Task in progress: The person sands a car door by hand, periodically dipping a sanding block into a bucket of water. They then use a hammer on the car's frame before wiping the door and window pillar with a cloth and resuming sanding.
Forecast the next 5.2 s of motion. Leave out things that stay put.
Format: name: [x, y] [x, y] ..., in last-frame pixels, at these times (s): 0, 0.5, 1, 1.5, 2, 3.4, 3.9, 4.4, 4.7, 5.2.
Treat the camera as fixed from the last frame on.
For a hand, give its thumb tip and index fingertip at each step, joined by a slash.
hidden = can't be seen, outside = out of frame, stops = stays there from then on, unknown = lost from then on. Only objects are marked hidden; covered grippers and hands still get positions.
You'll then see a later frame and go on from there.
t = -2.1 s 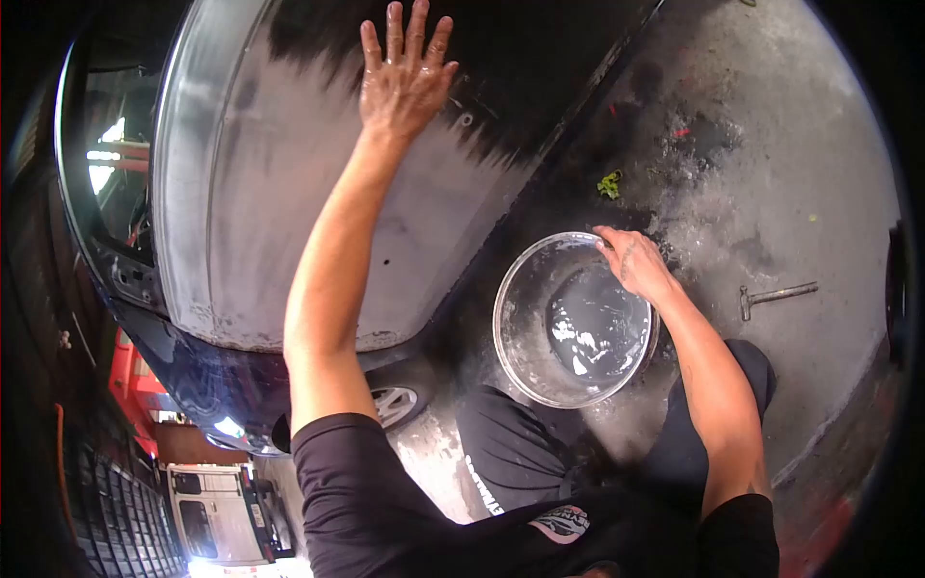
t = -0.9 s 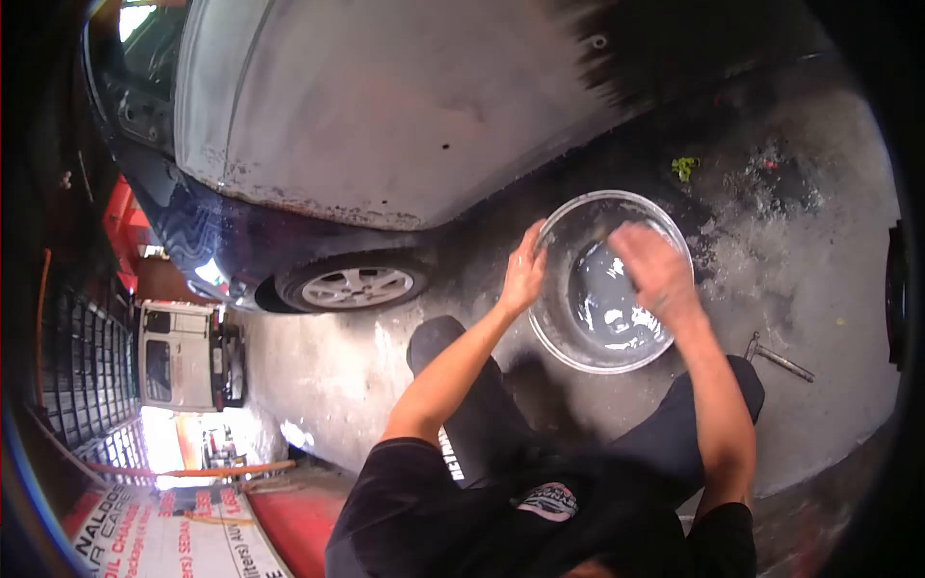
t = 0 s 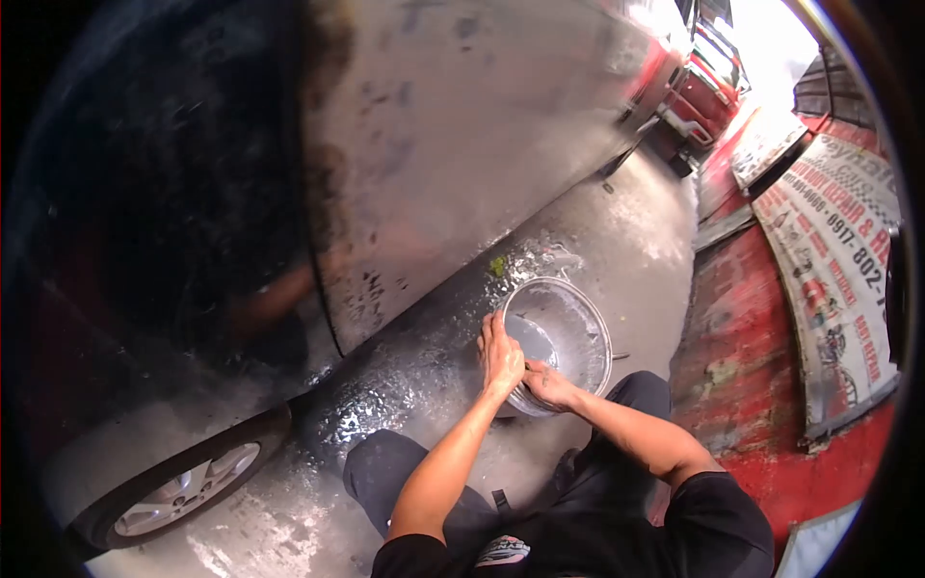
small sanding block with dark sandpaper: [526, 370] [522, 364] [520, 365] [517, 365] [517, 366] [515, 364] [511, 365] [523, 339] [496, 366] [518, 329]
left hand: [508, 339]/[498, 310] [513, 336]/[491, 311] [515, 334]/[495, 311] [512, 339]/[493, 315] [515, 340]/[494, 315] [515, 337]/[498, 315] [513, 337]/[498, 313] [514, 336]/[503, 313] [513, 336]/[496, 320] [679, 45]/[689, 32]
right hand: [515, 370]/[504, 365] [516, 365]/[515, 366] [519, 360]/[518, 362] [517, 367]/[516, 365] [515, 367]/[515, 366] [512, 372]/[505, 368] [513, 367]/[503, 367] [529, 349]/[526, 347] [511, 374]/[505, 375] [531, 335]/[515, 333]

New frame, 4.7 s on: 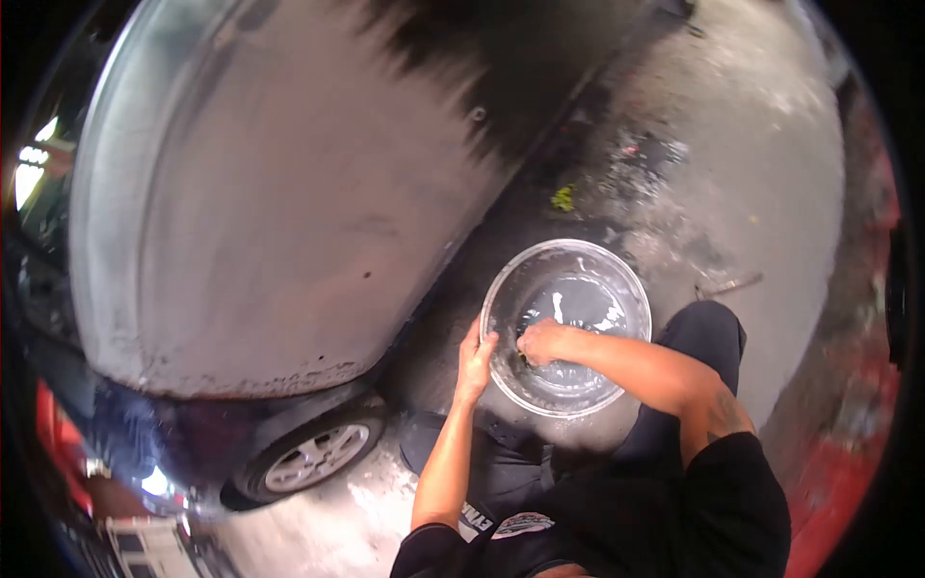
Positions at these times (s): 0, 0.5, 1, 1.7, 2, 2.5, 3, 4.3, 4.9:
small sanding block with dark sandpaper: [522, 348] [525, 313] [521, 324] [542, 351] [543, 343] [565, 308] [558, 324] [591, 315] [575, 299]
left hand: [495, 334]/[489, 313] [165, 65]/[153, 28] [136, 22]/[118, 26] [129, 34]/[111, 41] unknown
right hand: [538, 356]/[538, 353] [539, 319]/[528, 314] [533, 328]/[524, 325] [546, 354]/[541, 360] [545, 343]/[536, 344] [566, 307]/[553, 302] [562, 322]/[549, 315] [582, 306]/[572, 299] [556, 298]/[551, 287]

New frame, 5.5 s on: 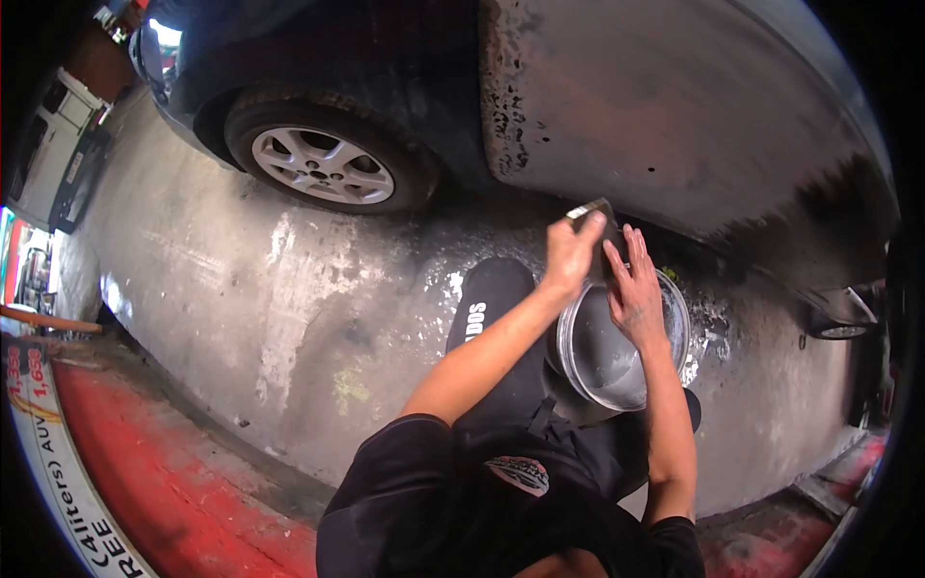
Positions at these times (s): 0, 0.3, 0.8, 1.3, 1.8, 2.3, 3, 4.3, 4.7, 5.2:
small sanding block with dark sandpaper: [594, 218] [481, 161] [475, 155] [478, 157] [479, 124] [481, 87] [475, 76] [489, 175] [484, 184] [491, 191]
left hand: [601, 216]/[602, 210] [496, 156]/[487, 148] [485, 148]/[476, 140] [487, 146]/[479, 144] [487, 113]/[482, 113] [485, 76]/[481, 78] [488, 64]/[481, 71] [494, 166]/[487, 167] [495, 180]/[489, 181] [501, 185]/[497, 187]
right hand: [618, 287]/[610, 241] [607, 264]/[606, 239] stops

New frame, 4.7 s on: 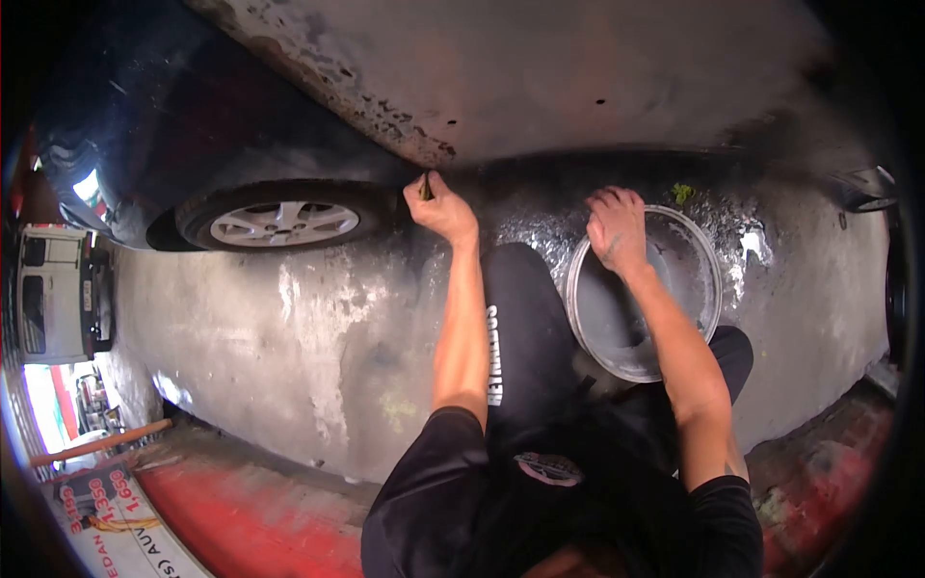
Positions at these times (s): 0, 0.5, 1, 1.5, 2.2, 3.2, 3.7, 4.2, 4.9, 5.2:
small sanding block with dark sandpaper: [426, 186] [443, 184] [436, 183] [361, 156] [256, 86] [189, 64] [121, 42] [122, 36] hidden hidden
left hand: [436, 177]/[430, 180] [451, 173]/[447, 177] [443, 173]/[438, 176] [365, 136]/[357, 142] [263, 65]/[251, 80] [206, 38]/[197, 53] [145, 9]/[133, 26] [144, 4]/[136, 17] unknown

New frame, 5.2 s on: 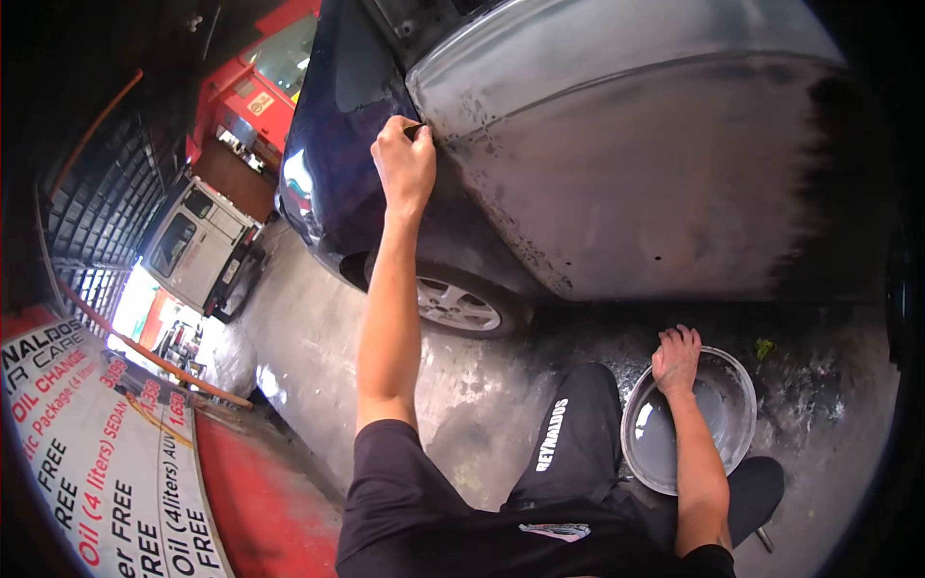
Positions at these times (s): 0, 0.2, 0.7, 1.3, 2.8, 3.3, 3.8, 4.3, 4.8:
small sanding block with dark sandpaper: [413, 131] [400, 86] [412, 120] [413, 103] [436, 167] [484, 260] [475, 255] [636, 391] [666, 406]
left hand: [424, 122]/[415, 121] [408, 87]/[399, 87] [421, 111]/[413, 112] [414, 104]/[408, 106] [444, 157]/[435, 165] [494, 251]/[487, 255] [487, 248]/[481, 253] [653, 362]/[649, 360] [680, 395]/[677, 391]

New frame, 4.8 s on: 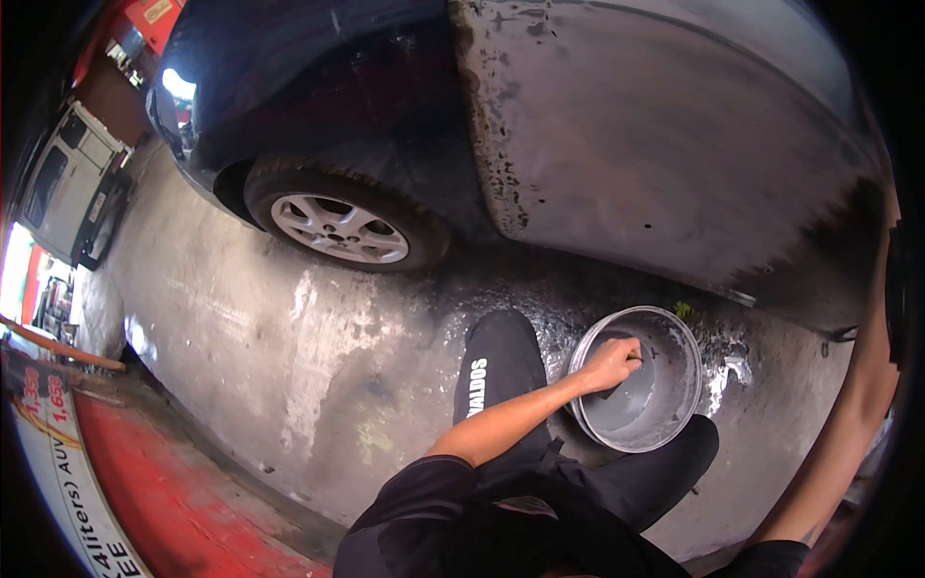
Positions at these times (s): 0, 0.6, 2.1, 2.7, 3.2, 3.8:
small sanding block with dark sandpaper: [624, 367] [628, 372] [627, 361] [632, 349] [630, 358] [629, 358]
left hand: [641, 357]/[636, 353] [632, 375]/[630, 368] [631, 365]/[627, 358] stops

